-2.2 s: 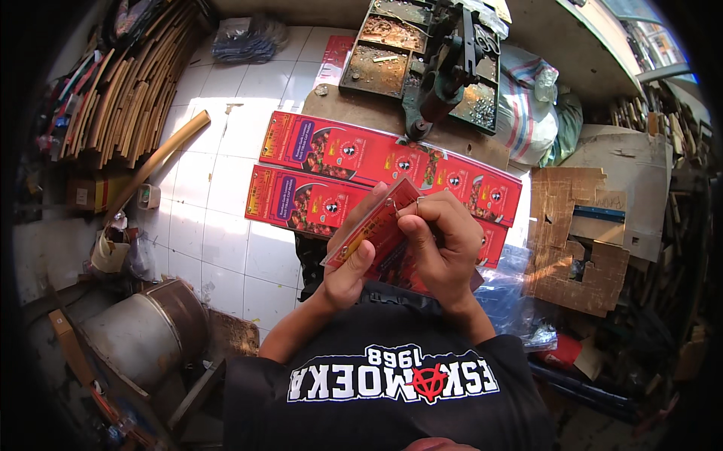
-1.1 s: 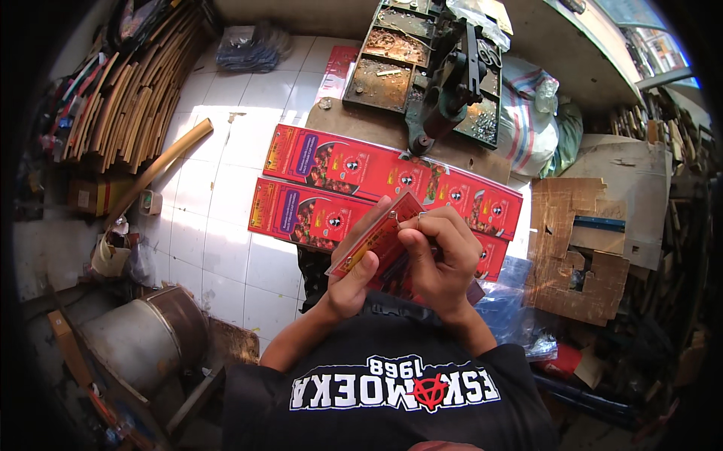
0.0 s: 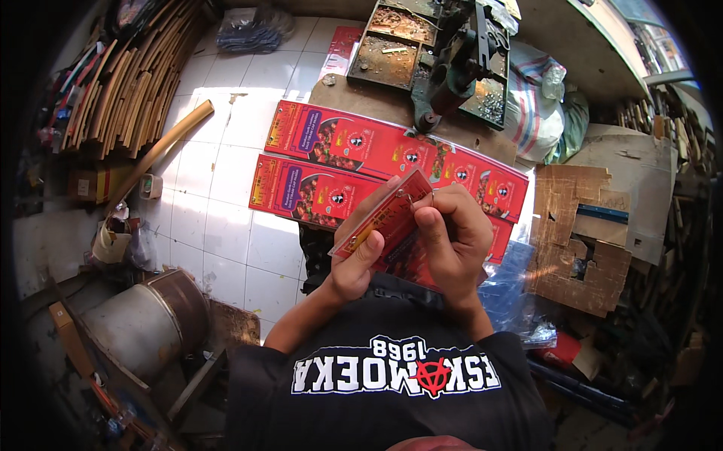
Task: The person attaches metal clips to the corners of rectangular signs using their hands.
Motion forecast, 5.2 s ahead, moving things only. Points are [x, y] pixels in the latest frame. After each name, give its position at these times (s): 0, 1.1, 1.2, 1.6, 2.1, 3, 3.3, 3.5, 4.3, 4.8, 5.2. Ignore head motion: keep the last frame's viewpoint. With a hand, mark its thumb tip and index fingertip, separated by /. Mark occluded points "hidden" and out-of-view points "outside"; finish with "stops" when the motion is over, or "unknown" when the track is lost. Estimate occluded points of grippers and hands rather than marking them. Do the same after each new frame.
red printed sign with grey back: [395, 231] [413, 241] [413, 237] [411, 236] [401, 233] [397, 241] [401, 241] [401, 242] [399, 242] [410, 241] [407, 241]
small metal wire clip: [419, 200] [503, 168] [475, 196] [447, 206] [422, 200] [414, 211] [418, 207] [418, 208] [419, 208] [438, 201] [425, 228]
left hand: [374, 231]/[389, 180] [375, 227]/[385, 174] [374, 224]/[385, 174] [374, 220]/[386, 172] [384, 233]/[395, 179] [389, 249]/[390, 190] [388, 243]/[392, 186] [385, 243]/[392, 186] [388, 245]/[395, 187] [372, 225]/[387, 182] [358, 217]/[385, 191]
right hand: [415, 210]/[421, 211] [504, 181]/[488, 182] [491, 201]/[474, 205] [456, 217]/[444, 211] [415, 213]/[421, 211] [407, 220]/[416, 222] [412, 215]/[420, 220] [413, 217]/[419, 222] [410, 218]/[419, 218] [431, 215]/[436, 208] [428, 231]/[430, 231]

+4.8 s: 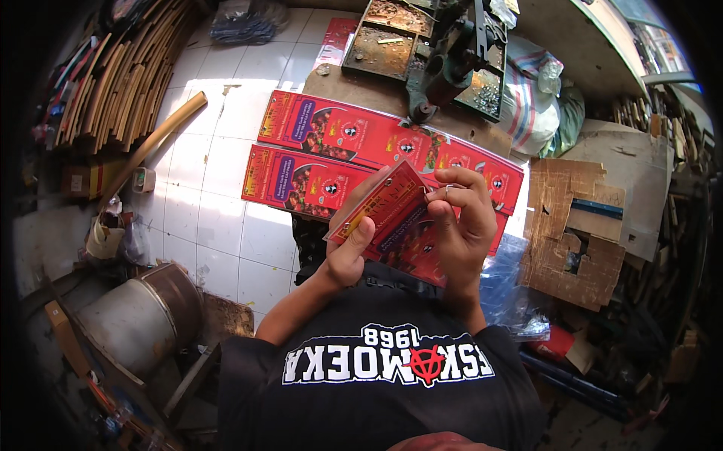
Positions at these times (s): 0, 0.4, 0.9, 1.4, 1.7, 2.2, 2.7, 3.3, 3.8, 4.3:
red printed sign with grey back: [404, 231] [402, 231] [405, 235] [402, 250] [404, 254] [406, 256] [407, 254] [405, 256] [404, 258] [424, 232]
small metal wire clip: [434, 191] [420, 218] [414, 218] [401, 225] [396, 228] [397, 227] [400, 226] [399, 228] [392, 229] [432, 204]
left hand: [366, 215]/[382, 171] [352, 207]/[380, 181] [309, 216]/[370, 174] [337, 198]/[348, 199] [330, 201]/[341, 198] [333, 202]/[342, 203] [335, 203]/[342, 203] [335, 207]/[337, 207] [332, 194]/[336, 197] [187, 187]/[182, 182]
right hand: [426, 205]/[431, 198] [423, 222]/[425, 222] [417, 221]/[421, 224] [403, 231]/[408, 228] [397, 233]/[402, 231] [399, 233]/[404, 233] [402, 232]/[407, 233] [400, 235]/[405, 235] [396, 237]/[400, 236] [432, 209]/[434, 213]

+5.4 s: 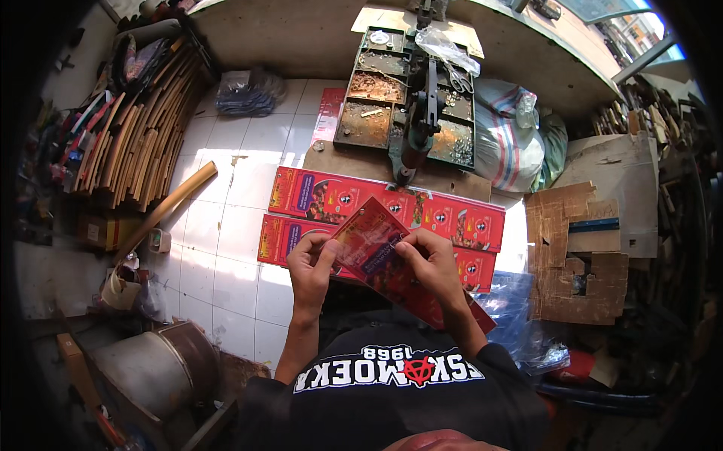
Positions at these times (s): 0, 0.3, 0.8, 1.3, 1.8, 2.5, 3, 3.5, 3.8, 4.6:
red printed sign with grey back: [400, 266] [399, 264] [391, 260] [390, 256] [392, 247] [392, 248] [393, 248] [396, 248] [399, 250] [404, 239]
small metal wire clip: [396, 242] [395, 242] [385, 238] [380, 230] [390, 222] [391, 222] [392, 222] [395, 221] [396, 224] [419, 229]
left hand: [334, 242]/[333, 241] [329, 240]/[330, 240] [313, 233]/[315, 234] [310, 231]/[311, 231] [332, 239]/[332, 223] [338, 242]/[338, 220] [309, 240]/[318, 215] [319, 234]/[301, 220] [303, 240]/[297, 225] [372, 238]/[357, 202]
right hand: [402, 247]/[403, 248] [397, 245]/[400, 248] [389, 241]/[394, 245] [382, 233]/[386, 237] [393, 224]/[394, 229] [392, 224]/[395, 230] [395, 224]/[396, 230] [398, 224]/[399, 229] [398, 227]/[399, 231] [411, 239]/[419, 231]

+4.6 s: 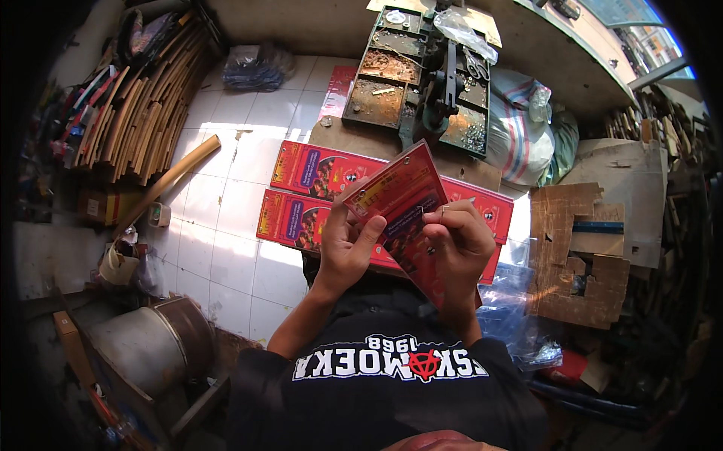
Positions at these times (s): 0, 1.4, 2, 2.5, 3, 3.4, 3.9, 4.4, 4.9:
red printed sign with grey back: [412, 223] [426, 198] [404, 242] [386, 264] [377, 250] [388, 249] [395, 259] stops
small metal wire clip: [429, 213] [397, 214] [482, 228] [414, 221] [415, 251] [431, 256] [427, 235] [409, 235] [409, 233]
left hand: [379, 219]/[365, 180] [383, 237]/[376, 190] [338, 204]/[356, 193] [378, 189]/[384, 216] [357, 176]/[377, 185] [337, 246]/[369, 207] [357, 266]/[382, 211] [366, 274]/[387, 218] [367, 273]/[388, 218]
right hand: [420, 224]/[429, 216] [388, 224]/[397, 216] [475, 244]/[471, 232] [417, 231]/[417, 226] [422, 255]/[422, 256] [433, 262]/[434, 259] [418, 246]/[428, 240] [397, 244]/[413, 238] [397, 240]/[411, 236]

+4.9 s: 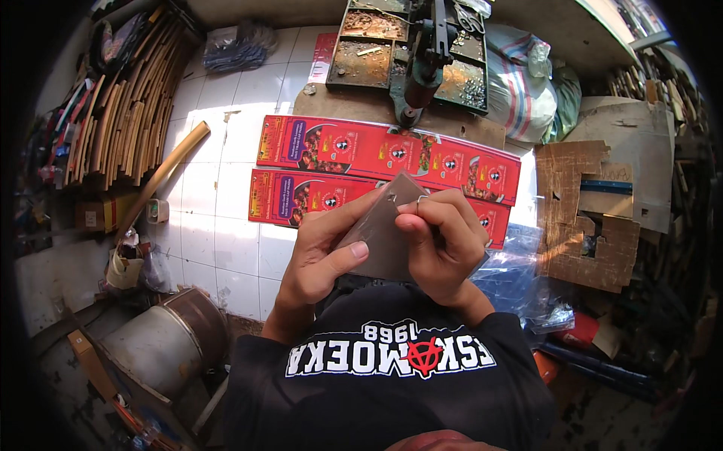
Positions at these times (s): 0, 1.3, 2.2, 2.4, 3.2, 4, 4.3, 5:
small metal wire clip: [407, 204] [411, 210] [412, 203] [408, 201] [409, 198] [409, 227] [415, 227] [421, 227]
left hand: [361, 255]/[381, 188] [366, 258]/[383, 189] [369, 251]/[387, 184] [367, 251]/[386, 187] [370, 249]/[389, 177] [330, 247]/[348, 189] [334, 247]/[350, 188] [336, 198]/[360, 192]
right hand: [393, 214]/[409, 207] [399, 219]/[413, 214] [398, 213]/[413, 207] [395, 210]/[410, 206] [403, 206]/[412, 204] [414, 232]/[416, 237] [417, 232]/[421, 236] [423, 231]/[426, 234]

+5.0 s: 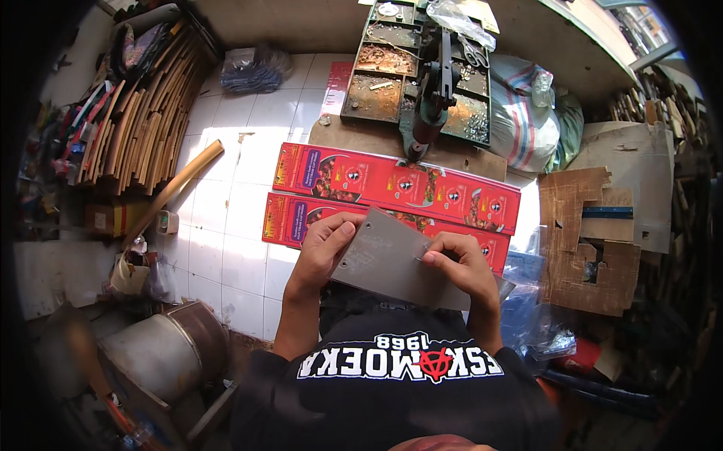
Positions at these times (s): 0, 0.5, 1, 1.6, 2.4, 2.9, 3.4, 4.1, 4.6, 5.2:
small metal wire clip: [425, 254] [426, 254] [425, 256] [427, 253] [390, 233] [391, 233] [389, 233] [389, 233] [402, 236] [427, 224]
left hand: [349, 224]/[370, 219] [356, 220]/[372, 219] [359, 220]/[366, 223] [365, 244]/[376, 213] [363, 246]/[378, 218] [365, 252]/[379, 224] [366, 253]/[379, 223] [367, 252]/[380, 224] [372, 253]/[384, 227] [375, 248]/[389, 233]
right hand: [426, 257]/[429, 260] [430, 257]/[436, 261] [428, 260]/[433, 261] [430, 258]/[435, 259] [400, 244]/[403, 233] [400, 241]/[403, 231] [398, 242]/[402, 233] [399, 241]/[401, 232] [401, 242]/[409, 232] [430, 226]/[428, 233]

